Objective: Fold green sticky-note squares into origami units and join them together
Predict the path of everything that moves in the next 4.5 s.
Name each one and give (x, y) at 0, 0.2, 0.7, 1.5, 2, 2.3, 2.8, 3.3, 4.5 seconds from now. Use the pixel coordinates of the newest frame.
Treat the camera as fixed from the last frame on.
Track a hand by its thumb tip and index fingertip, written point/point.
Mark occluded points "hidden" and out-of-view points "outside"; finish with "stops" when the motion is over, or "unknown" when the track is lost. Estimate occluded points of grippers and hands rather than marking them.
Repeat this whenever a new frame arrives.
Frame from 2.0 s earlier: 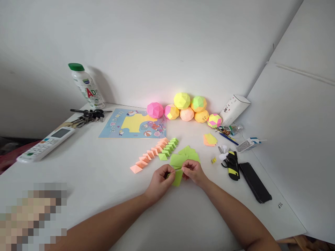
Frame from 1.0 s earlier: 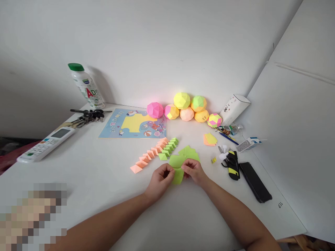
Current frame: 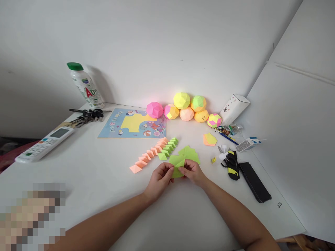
left hand: (174, 167)/(173, 171) (174, 168)/(172, 174) (179, 175)/(177, 168) (178, 171)/(175, 176) (171, 164)/(174, 164) (172, 166)/(172, 167) (176, 174)/(176, 168) (176, 174)/(179, 165) (178, 173)/(182, 171)
right hand: (180, 169)/(180, 169) (179, 170)/(178, 171) (178, 173)/(175, 164) (180, 167)/(181, 169) (180, 168)/(181, 170) (179, 169)/(181, 169) (179, 170)/(182, 172) (179, 170)/(182, 171) (181, 168)/(181, 166)

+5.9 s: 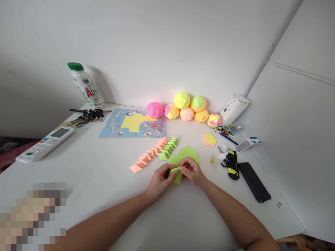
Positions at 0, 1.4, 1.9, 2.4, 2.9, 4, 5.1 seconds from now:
left hand: (177, 172)/(177, 168) (176, 170)/(173, 176) (175, 169)/(172, 173) (174, 171)/(171, 175) (173, 169)/(171, 167) (173, 168)/(170, 173) (173, 166)/(170, 172)
right hand: (181, 168)/(182, 167) (179, 168)/(180, 170) (180, 168)/(180, 170) (180, 169)/(181, 172) (183, 165)/(185, 168) (184, 164)/(182, 165) (185, 160)/(184, 165)

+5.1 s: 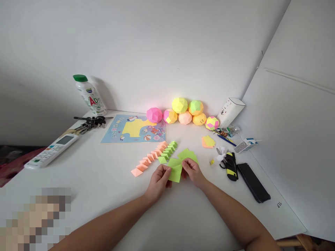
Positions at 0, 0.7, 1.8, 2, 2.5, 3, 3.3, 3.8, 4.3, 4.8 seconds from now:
left hand: (172, 168)/(169, 174) (174, 170)/(172, 171) (176, 176)/(179, 167) (176, 175)/(178, 167) (176, 174)/(180, 170) (177, 174)/(179, 173) (176, 174)/(179, 174) (176, 174)/(176, 170) (176, 173)/(174, 167) (176, 171)/(175, 171)
right hand: (183, 162)/(183, 167) (179, 170)/(178, 167) (179, 173)/(180, 173) (179, 173)/(180, 172) (179, 171)/(181, 168) (178, 172)/(179, 170) (178, 172)/(179, 170) (180, 169)/(181, 170) (178, 171)/(178, 169) (178, 171)/(178, 173)

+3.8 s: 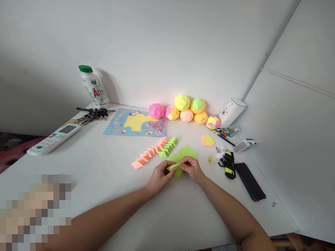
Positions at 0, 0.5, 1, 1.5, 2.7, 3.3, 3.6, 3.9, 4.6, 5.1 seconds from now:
right hand: (180, 164)/(181, 165) (178, 166)/(177, 165) (178, 166)/(178, 168) (177, 167)/(175, 166) (177, 168)/(176, 172) (176, 168)/(172, 166) (176, 168)/(173, 167) (177, 167)/(174, 170) (177, 168)/(178, 174) (177, 169)/(178, 175)

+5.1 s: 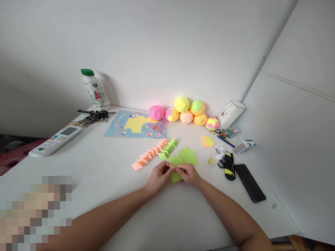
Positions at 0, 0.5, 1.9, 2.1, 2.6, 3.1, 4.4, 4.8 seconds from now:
left hand: (176, 167)/(173, 169) (171, 162)/(168, 166) (173, 166)/(171, 169) (176, 168)/(173, 171) (173, 166)/(169, 170) (171, 164)/(170, 166) (172, 165)/(168, 164) (174, 167)/(174, 160)
right hand: (176, 170)/(178, 176) (178, 168)/(180, 175) (179, 167)/(178, 173) (177, 169)/(176, 170) (179, 170)/(180, 172) (179, 169)/(181, 170) (178, 167)/(177, 164) (179, 166)/(176, 164)

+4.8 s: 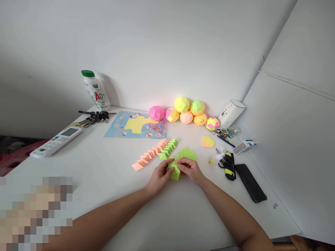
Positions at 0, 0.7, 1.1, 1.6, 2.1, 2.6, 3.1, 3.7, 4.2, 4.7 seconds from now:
left hand: (174, 168)/(174, 161) (175, 168)/(174, 161) (176, 170)/(175, 162) (175, 169)/(175, 162) (175, 169)/(174, 163) (175, 169)/(174, 163) (175, 168)/(176, 165) (173, 167)/(175, 168) stops

